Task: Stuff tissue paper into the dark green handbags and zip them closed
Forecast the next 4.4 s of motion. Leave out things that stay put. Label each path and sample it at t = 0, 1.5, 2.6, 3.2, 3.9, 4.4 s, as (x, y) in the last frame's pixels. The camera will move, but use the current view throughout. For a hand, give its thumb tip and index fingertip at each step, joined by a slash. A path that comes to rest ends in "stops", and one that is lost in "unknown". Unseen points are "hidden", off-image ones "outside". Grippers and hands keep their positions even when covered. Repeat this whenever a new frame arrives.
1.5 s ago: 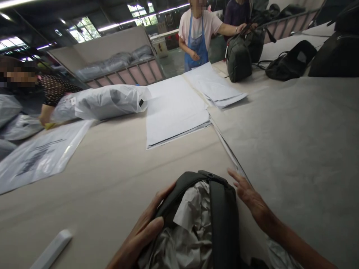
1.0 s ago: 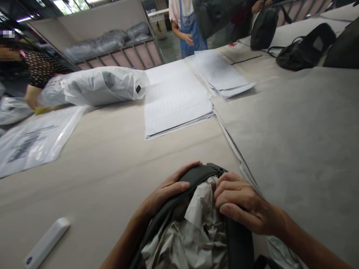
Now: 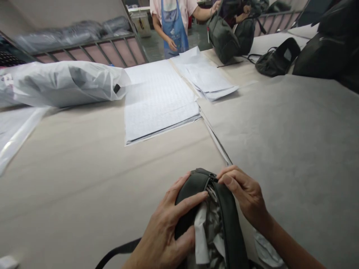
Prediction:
dark green handbag stuffed with tissue paper: (209, 228) (210, 216) (210, 219) (202, 221) (204, 243) (207, 260)
left hand: (198, 222)/(206, 195) (196, 205)/(205, 188) (187, 201)/(199, 186) (182, 202)/(190, 183) (211, 201)/(200, 208) (226, 189)/(202, 188)
right hand: (225, 178)/(220, 187) (220, 180)/(219, 183) (211, 183)/(215, 186) (225, 189)/(222, 186) (225, 199)/(217, 191) (227, 203)/(218, 194)

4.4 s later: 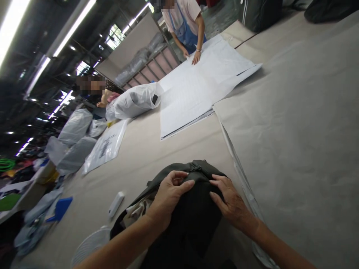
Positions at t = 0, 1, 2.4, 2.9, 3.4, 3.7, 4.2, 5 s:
dark green handbag stuffed with tissue paper: (177, 220) (180, 219) (176, 230) (180, 204) (180, 201) (180, 199) (169, 199) (177, 185)
left hand: (197, 180)/(187, 176) (197, 181)/(191, 172) (162, 180)/(163, 186) (144, 183)/(158, 182) (140, 176)/(152, 166) (161, 174)/(163, 157) (152, 163)/(161, 152) (161, 168)/(170, 156)
right hand: (213, 192)/(209, 184) (214, 194)/(211, 184) (185, 154)/(191, 154) (211, 180)/(213, 179) unknown

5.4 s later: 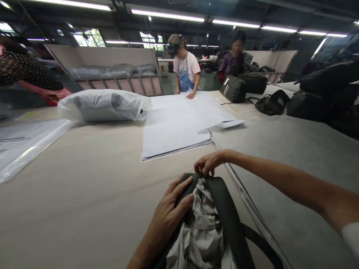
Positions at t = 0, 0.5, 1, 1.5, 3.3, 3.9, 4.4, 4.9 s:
dark green handbag stuffed with tissue paper: (203, 228) (204, 217) (198, 219) (203, 215) hidden hidden (197, 263) outside
left hand: (190, 194)/(191, 178) (188, 194)/(190, 179) (194, 164)/(194, 168) (207, 173)/(207, 175) unknown
right hand: (207, 177)/(198, 178) (206, 175)/(202, 178) (208, 173)/(207, 177) (203, 171)/(208, 173) unknown

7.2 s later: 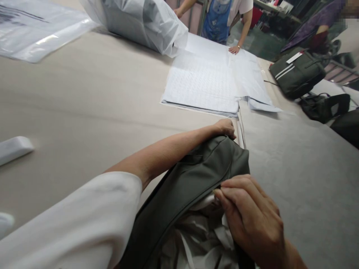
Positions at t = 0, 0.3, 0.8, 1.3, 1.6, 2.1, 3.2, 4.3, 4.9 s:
dark green handbag stuffed with tissue paper: (191, 209) (191, 220) (193, 233) (199, 245) (203, 248) (197, 253) outside outside outside
right hand: (223, 192)/(222, 199) (235, 178)/(235, 185) (230, 195)/(230, 203) (247, 234)/(244, 238) (264, 215)/(260, 218) outside outside outside outside

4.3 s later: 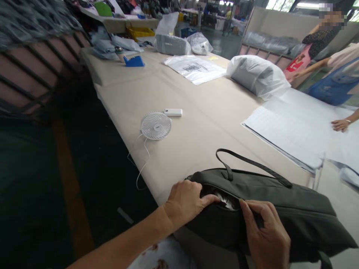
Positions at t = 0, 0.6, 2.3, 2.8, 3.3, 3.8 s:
dark green handbag stuffed with tissue paper: (261, 213) (259, 220) (276, 240) (278, 233) (277, 230) (272, 230)
left hand: (218, 196)/(198, 199) (191, 176)/(191, 180) (214, 193)/(217, 189) (218, 191)/(215, 190) (214, 187)/(213, 190) (209, 184)/(206, 186)
right hand: (243, 205)/(245, 209) (249, 206)/(255, 212) unknown

